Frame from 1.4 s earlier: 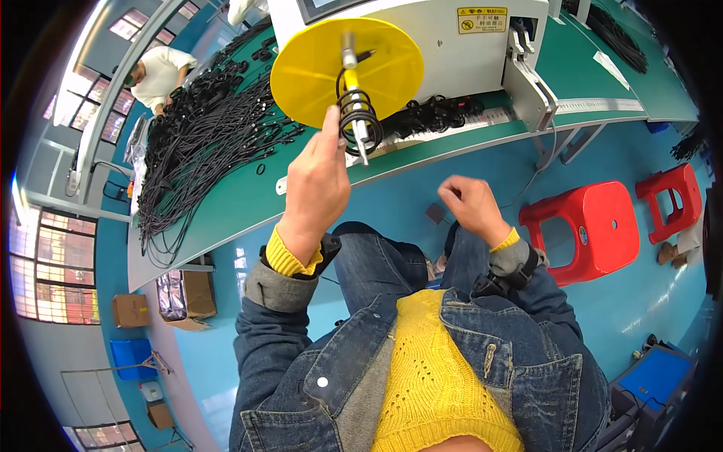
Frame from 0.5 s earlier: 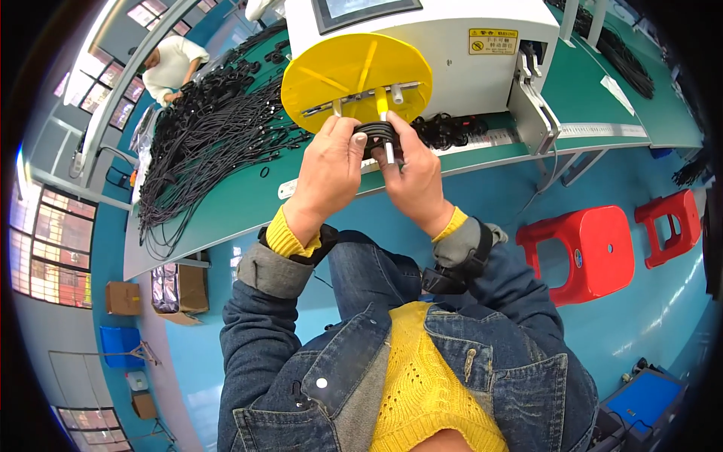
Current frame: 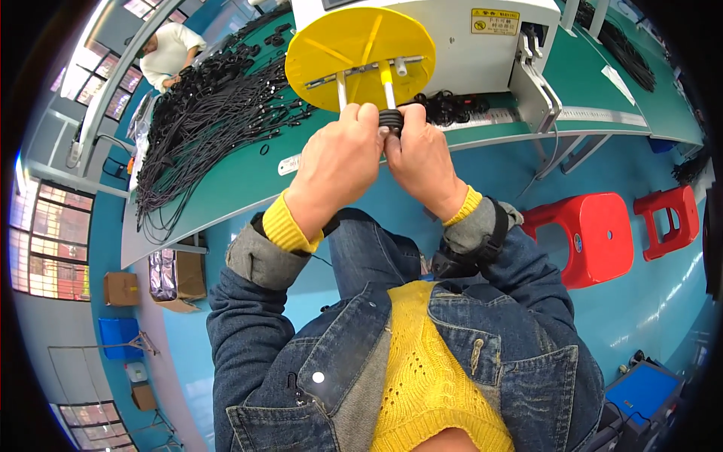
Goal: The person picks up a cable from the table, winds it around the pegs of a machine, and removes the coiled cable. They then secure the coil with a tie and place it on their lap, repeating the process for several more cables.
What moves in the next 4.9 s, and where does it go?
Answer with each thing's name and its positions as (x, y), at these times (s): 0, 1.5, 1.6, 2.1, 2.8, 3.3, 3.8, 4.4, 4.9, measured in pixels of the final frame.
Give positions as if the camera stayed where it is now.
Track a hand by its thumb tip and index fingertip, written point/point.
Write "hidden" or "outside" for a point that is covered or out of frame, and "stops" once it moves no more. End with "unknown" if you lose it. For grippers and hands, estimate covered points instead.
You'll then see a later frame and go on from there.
black cable: (389, 120) (394, 239) (393, 242) (348, 247) (265, 246) (345, 218) (390, 239) (372, 225) hidden
small black ring tie: (264, 149) (264, 149) (264, 149) (264, 149) (263, 224) (369, 246) (401, 257) hidden hidden
left hand: (384, 136)/(367, 132) (408, 249)/(405, 260) (407, 254)/(404, 262) (363, 256)/(360, 259) (277, 237)/(282, 236) (364, 221)/(365, 224) (402, 259)/(403, 251) (380, 251)/(397, 225) (408, 272)/(407, 266)
right hand: (387, 133)/(400, 119) (399, 234)/(392, 228) (398, 236)/(392, 229) (343, 222)/(328, 216) (266, 212)/(273, 218) (382, 265)/(380, 272) (399, 249)/(384, 225) (398, 206)/(401, 213) (383, 251)/(395, 250)

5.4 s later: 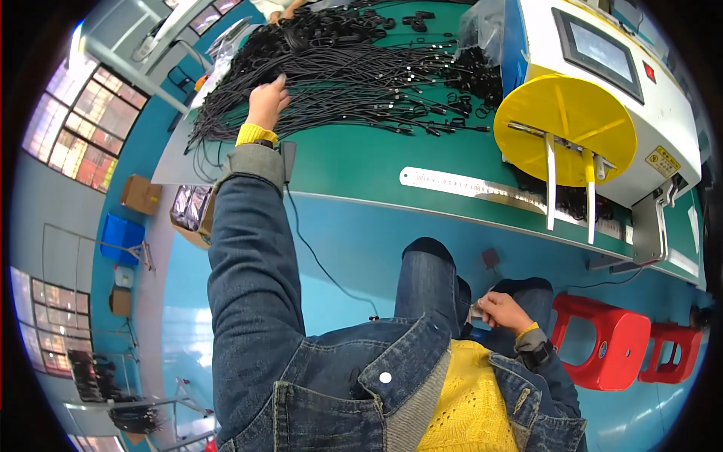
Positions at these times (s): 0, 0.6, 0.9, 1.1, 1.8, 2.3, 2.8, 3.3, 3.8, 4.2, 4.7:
black cable: hidden hidden (329, 121) (329, 126) (510, 274) (559, 167) (551, 139) (557, 160) (560, 172) (584, 189) (566, 182)
left hand: (291, 97)/(289, 89) (322, 133)/(312, 131) (334, 133)/(326, 132) (335, 135)/(329, 134) (481, 258)/(502, 253) (539, 171)/(539, 160) (526, 149)/(527, 137) (524, 163)/(527, 148) (523, 194)/(533, 172) (569, 203)/(577, 172) (559, 199)/(557, 146)
right hand: (480, 301)/(480, 312) (476, 309)/(477, 315) (486, 311)/(486, 316) (490, 313)/(490, 318) (531, 290)/(546, 273) (579, 202)/(585, 204) (584, 191)/(585, 197) (567, 262)/(566, 265) (545, 280)/(545, 283) (568, 235)/(571, 236) (555, 201)/(599, 161)

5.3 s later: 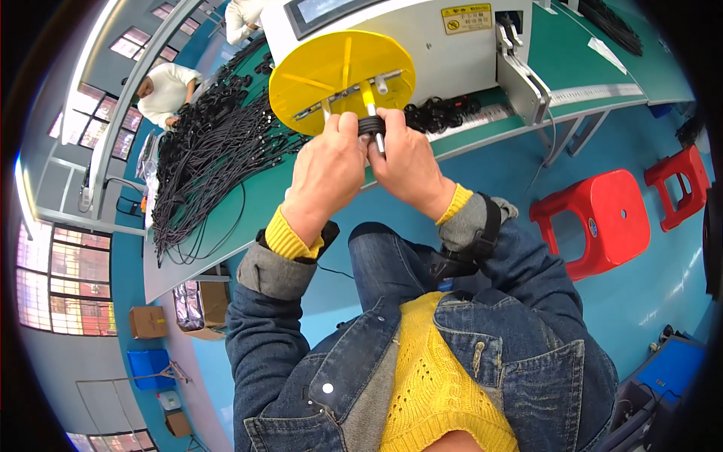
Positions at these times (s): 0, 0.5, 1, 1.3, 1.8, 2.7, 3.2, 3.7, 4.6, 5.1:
black cable: (371, 125) (400, 234) (404, 251) (410, 255) (409, 260) (371, 238) (350, 162) (347, 142) (333, 145) (321, 158)
small black ring tie: hidden hidden hidden hidden hidden hidden hidden hidden (390, 153) (373, 159)
left hand: (365, 142)/(351, 133) (391, 215)/(390, 222) (420, 226)/(426, 246) (429, 266)/(424, 264) (427, 272)/(425, 276) (389, 239)/(391, 239) (367, 162)/(364, 164) (361, 149)/(355, 146) (338, 143)/(328, 139) (339, 154)/(340, 150)
right hand: (373, 145)/(381, 116) (407, 220)/(416, 212) (410, 232)/(412, 224) (416, 247)/(416, 236) (413, 257)/(414, 248) (373, 142)/(374, 140) (372, 175)/(377, 172) (398, 117)/(397, 124) (390, 151)/(393, 157) (375, 158)/(376, 165)

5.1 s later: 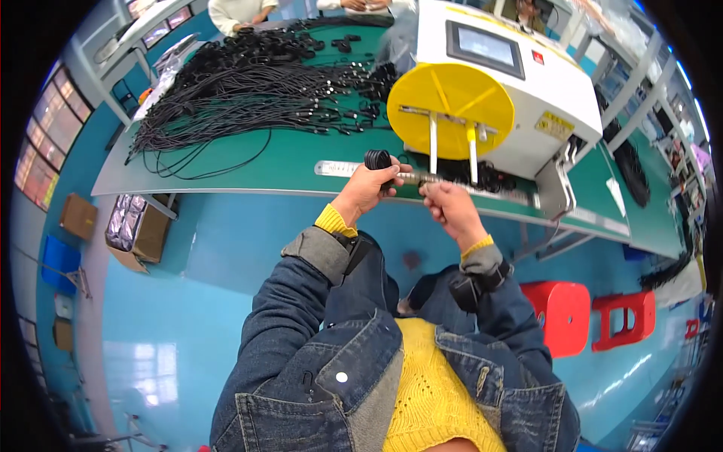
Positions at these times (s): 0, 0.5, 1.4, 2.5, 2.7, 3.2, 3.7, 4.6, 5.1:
black cable: (378, 160) (389, 215) (416, 264) (416, 270) (413, 273) (408, 281) (407, 272) (278, 81) hidden
black cable: (249, 162) (249, 162) (249, 162) (249, 162) (249, 162) (249, 162) (249, 162) (249, 162) (261, 135)
small black ring tie: (424, 188) (412, 227) hidden hidden hidden hidden hidden hidden hidden
left hand: (397, 167)/(398, 164) (406, 228)/(404, 221) (424, 282)/(424, 272) (419, 289)/(427, 278) (427, 299)/(433, 287) (406, 250)/(426, 281) (408, 276)/(423, 277) (273, 111)/(274, 120) (265, 137)/(259, 137)
right hand: (426, 188)/(423, 194) (419, 223)/(414, 228) (416, 283)/(415, 252) (423, 244)/(424, 254) (399, 263)/(415, 266) (406, 246)/(413, 274) (408, 249)/(412, 259) (403, 288)/(411, 298) (413, 285)/(418, 293)

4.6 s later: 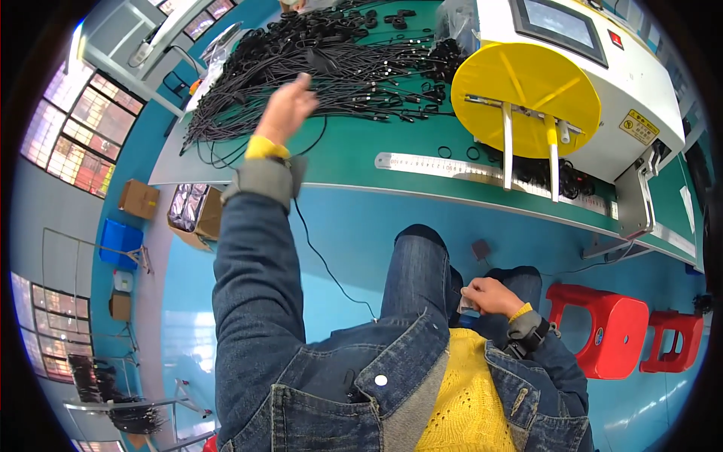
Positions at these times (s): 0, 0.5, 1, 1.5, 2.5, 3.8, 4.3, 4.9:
black cable: (316, 140) (316, 116) (302, 27) (520, 233) (524, 121) (560, 166) (541, 162) (548, 175)
left hand: (320, 95)/(323, 104) (320, 119)/(313, 119) (293, 41)/(305, 39) (487, 235)/(493, 230) (479, 125)/(479, 123) (528, 180)/(529, 136) (519, 169)/(509, 115) (525, 186)/(519, 172)
right hand: (463, 289)/(471, 300) (475, 286)/(479, 294) (481, 286)/(483, 289) (544, 242)/(561, 227) (539, 227)/(541, 228) (531, 209)/(540, 202) (519, 178)/(561, 132) (523, 183)/(543, 167)

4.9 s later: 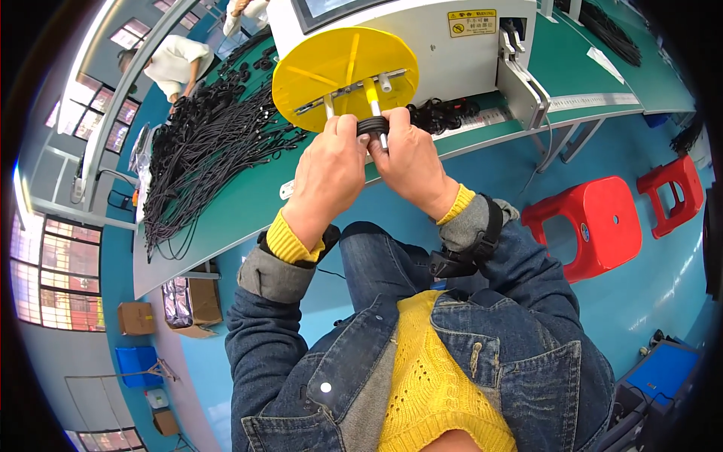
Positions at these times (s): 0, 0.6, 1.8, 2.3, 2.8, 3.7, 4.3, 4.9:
black cable: (373, 125) (401, 247) (401, 261) (388, 266) (339, 241) (387, 238) (395, 241) hidden
small black ring tie: (327, 156) (327, 156) (327, 156) (327, 156) (353, 179) (412, 233) hidden hidden
left hand: (368, 146)/(355, 139) (393, 209)/(419, 230) (416, 262)/(420, 276) (402, 275)/(400, 277) (354, 245)/(355, 245) (400, 245)/(398, 248) (408, 250)/(402, 232) (415, 269)/(410, 271)
right hand: (375, 143)/(384, 120) (406, 229)/(409, 222) (414, 253)/(416, 247) (393, 258)/(392, 249) (320, 156)/(327, 151) (413, 243)/(406, 243) (401, 261)/(401, 244) (381, 257)/(395, 245)

